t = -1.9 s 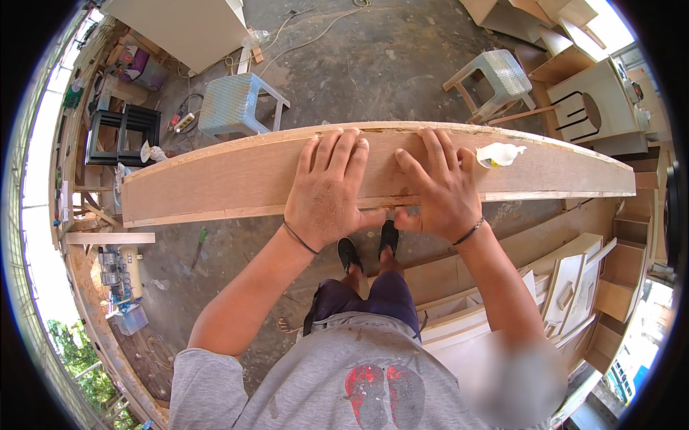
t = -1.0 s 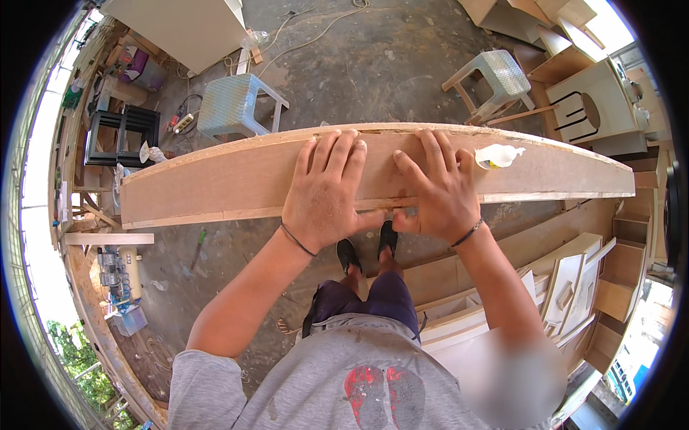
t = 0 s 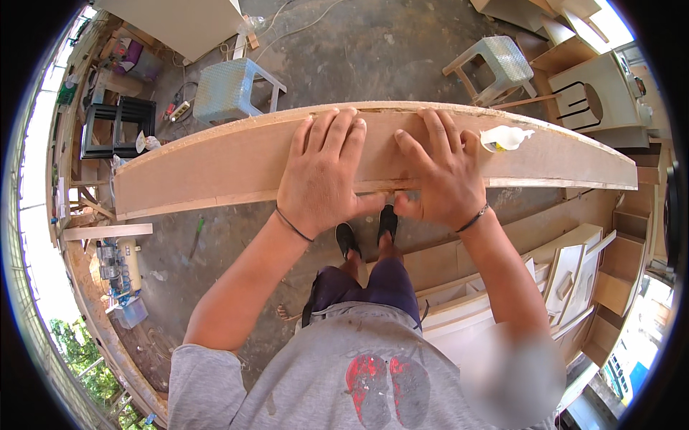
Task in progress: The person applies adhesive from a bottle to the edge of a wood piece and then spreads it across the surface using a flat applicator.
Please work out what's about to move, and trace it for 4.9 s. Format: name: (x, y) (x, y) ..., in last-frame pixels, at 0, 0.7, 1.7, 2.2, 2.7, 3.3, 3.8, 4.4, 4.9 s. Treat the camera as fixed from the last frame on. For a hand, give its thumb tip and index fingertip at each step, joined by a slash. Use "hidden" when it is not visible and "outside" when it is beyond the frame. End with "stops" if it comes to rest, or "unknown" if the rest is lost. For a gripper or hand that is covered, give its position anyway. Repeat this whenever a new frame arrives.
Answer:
right hand: (400, 195)/(401, 137) (405, 195)/(402, 137) (403, 193)/(401, 136) (401, 191)/(400, 135) (399, 191)/(400, 138) (397, 184)/(402, 130) (397, 181)/(406, 125) (394, 185)/(400, 140) (392, 185)/(396, 140)

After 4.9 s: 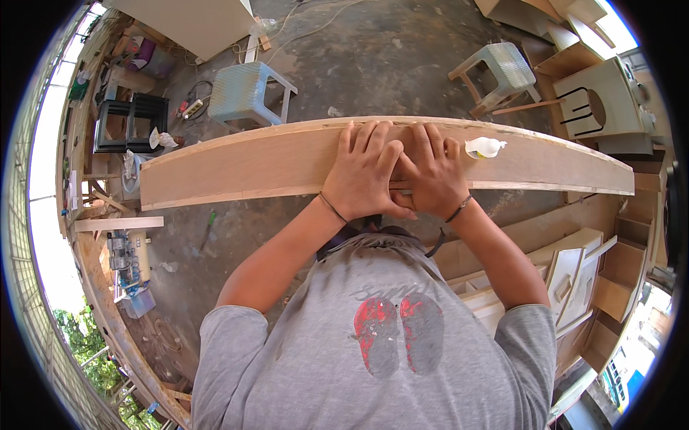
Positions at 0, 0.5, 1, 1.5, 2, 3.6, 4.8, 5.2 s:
small white glue bottle: (483, 148) (483, 148) (483, 148) (483, 148) (483, 148) (483, 150) (196, 318) (167, 305)
right hand: (391, 186)/(395, 147) (391, 190)/(395, 153) (391, 192)/(397, 153) (390, 191)/(398, 153) (395, 192)/(400, 150) (471, 158)/(485, 141) (207, 322)/(190, 310) (171, 191)/(166, 157)

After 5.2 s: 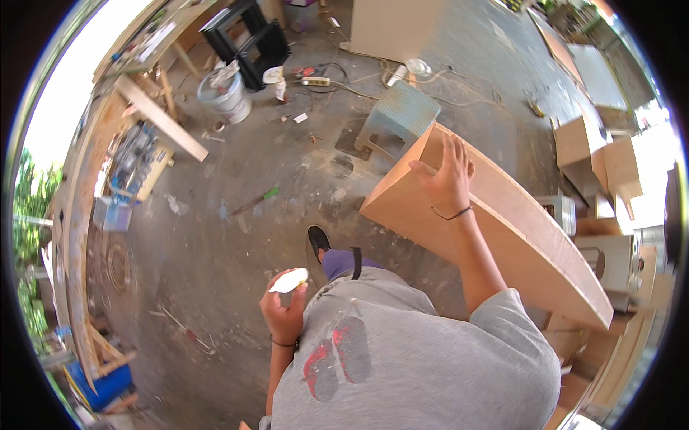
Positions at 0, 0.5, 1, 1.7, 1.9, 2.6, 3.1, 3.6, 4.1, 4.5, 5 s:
small white glue bottle: (289, 281) (226, 207) (155, 166) (148, 109) (152, 88) (143, 74) (147, 76) (142, 78) hidden hidden hidden
left hand: (302, 285)/(292, 273) (238, 218)/(236, 208) (168, 174)/(165, 166) (155, 113)/(153, 114) (157, 89)/(155, 92) (151, 72)/(145, 79) (154, 77)/(148, 86) (174, 110)/(159, 105) (256, 114)/(250, 103) (268, 112)/(266, 107) (271, 108)/(270, 104)
right hand: (414, 164)/(442, 136) (431, 175)/(447, 151) (468, 170)/(493, 154) (387, 99)/(411, 83) (360, 100)/(383, 87) (294, 187)/(314, 199) (274, 162)/(289, 173) (257, 160)/(270, 167) (238, 144)/(242, 156) (233, 145)/(236, 160) (230, 148)/(232, 162)

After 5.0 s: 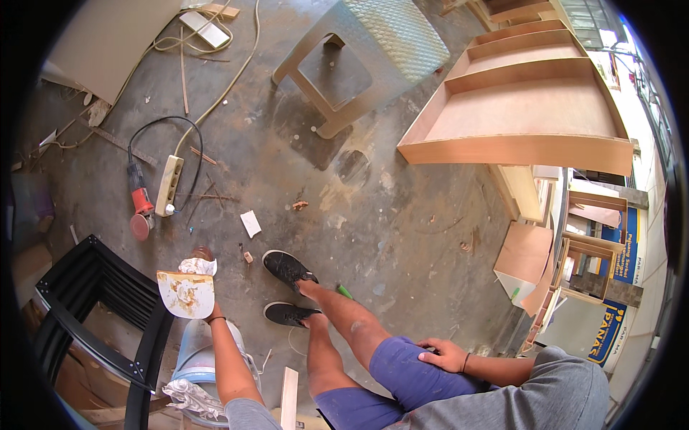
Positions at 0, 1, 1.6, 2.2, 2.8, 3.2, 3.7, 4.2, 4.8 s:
large paper-wrapped bottle of amber adhesive: (198, 264) (502, 393) (590, 294) (616, 242) (637, 192) (649, 173) (659, 174) (657, 171) (657, 167)
flat white glue-stained spreader: (186, 293) (519, 425) (620, 290) (641, 242) (619, 178) (605, 161) (590, 159) stops
left hand: (208, 282)/(193, 283) (396, 396)/(443, 366) (567, 290)/(564, 270) (588, 255)/(595, 228) (621, 212)/(612, 177) (662, 188)/(652, 142) (651, 166)/(654, 141) (648, 170)/(651, 139) (649, 169)/(651, 134)
right hand: (419, 356)/(417, 345) (494, 372)/(507, 338) (580, 325)/(590, 299) (618, 244)/(616, 241) (610, 192)/(607, 184) (599, 172)/(595, 162) (585, 168)/(580, 160) (583, 167)/(578, 159) (578, 168)/(574, 161)

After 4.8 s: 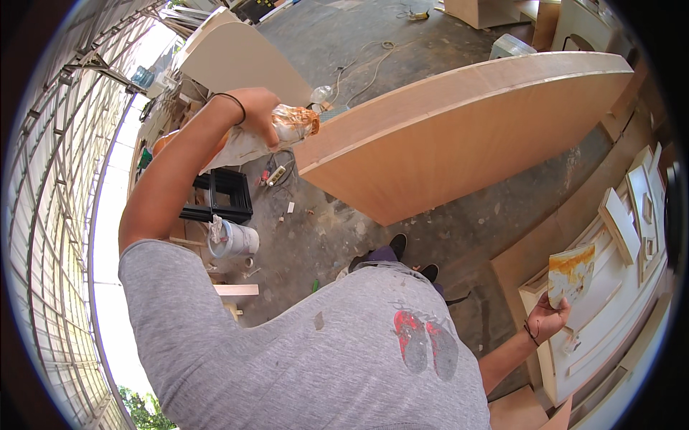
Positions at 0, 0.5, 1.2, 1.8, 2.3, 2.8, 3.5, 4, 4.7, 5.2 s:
large paper-wrapped bottle of amber adhesive: (253, 138) (253, 138) (304, 97) (431, 31) (497, 16) (531, 17) (454, 50) (379, 74) (346, 57) (322, 46)
flat white glue-stained spreader: (571, 275) (573, 272) (580, 281) (600, 262) (606, 231) (615, 212) (598, 147) (510, 61) (466, 65) (473, 72)
left hand: (267, 149)/(267, 114) (272, 148)/(270, 115) (327, 108)/(325, 79) (451, 43)/(447, 21) (520, 31)/(512, 10) (549, 30)/(538, 9) (466, 63)/(447, 36) (395, 93)/(368, 62) (363, 73)/(334, 45) (345, 59)/(315, 37)
right hand: (564, 299)/(569, 287) (567, 296)/(572, 285) (573, 303)/(578, 293) (594, 280)/(599, 275) (607, 251)/(612, 246) (619, 229)/(624, 225) (607, 165)/(608, 153) (531, 85)/(525, 62) (494, 79)/(476, 64) (503, 85)/(486, 70)

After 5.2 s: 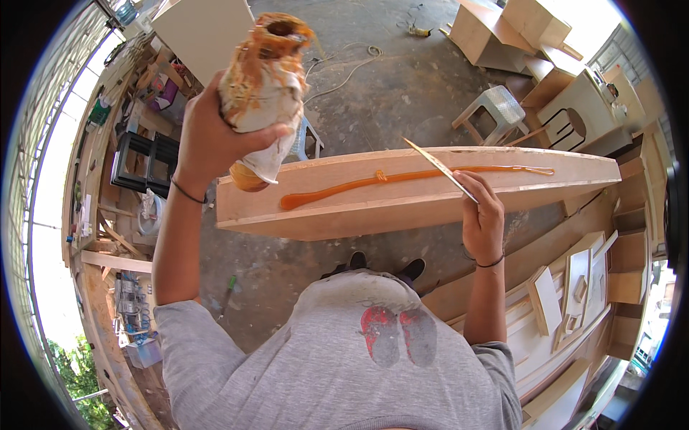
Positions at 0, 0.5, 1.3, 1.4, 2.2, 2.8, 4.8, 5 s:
large paper-wrapped bottle of amber adhesive: (262, 102) (203, 95) (294, 142) (354, 162) (468, 329) (467, 350) (456, 349) (456, 349)
flat white glue-stained spreader: (440, 170) (443, 204) (501, 264) (505, 289) outside outside (501, 405) (496, 371)
left hand: (283, 132)/(259, 82) (213, 100)/(185, 71) (259, 136)/(250, 78) (346, 157)/(324, 97) (460, 338)/(471, 321) (460, 354)/(472, 343) (378, 313)/(374, 285) (313, 315)/(300, 295)
right hand: (468, 196)/(457, 174) (466, 231)/(455, 208) (503, 285)/(509, 264) (503, 309)/(513, 288) outside outside (489, 426)/(506, 402) (501, 405)/(508, 367)

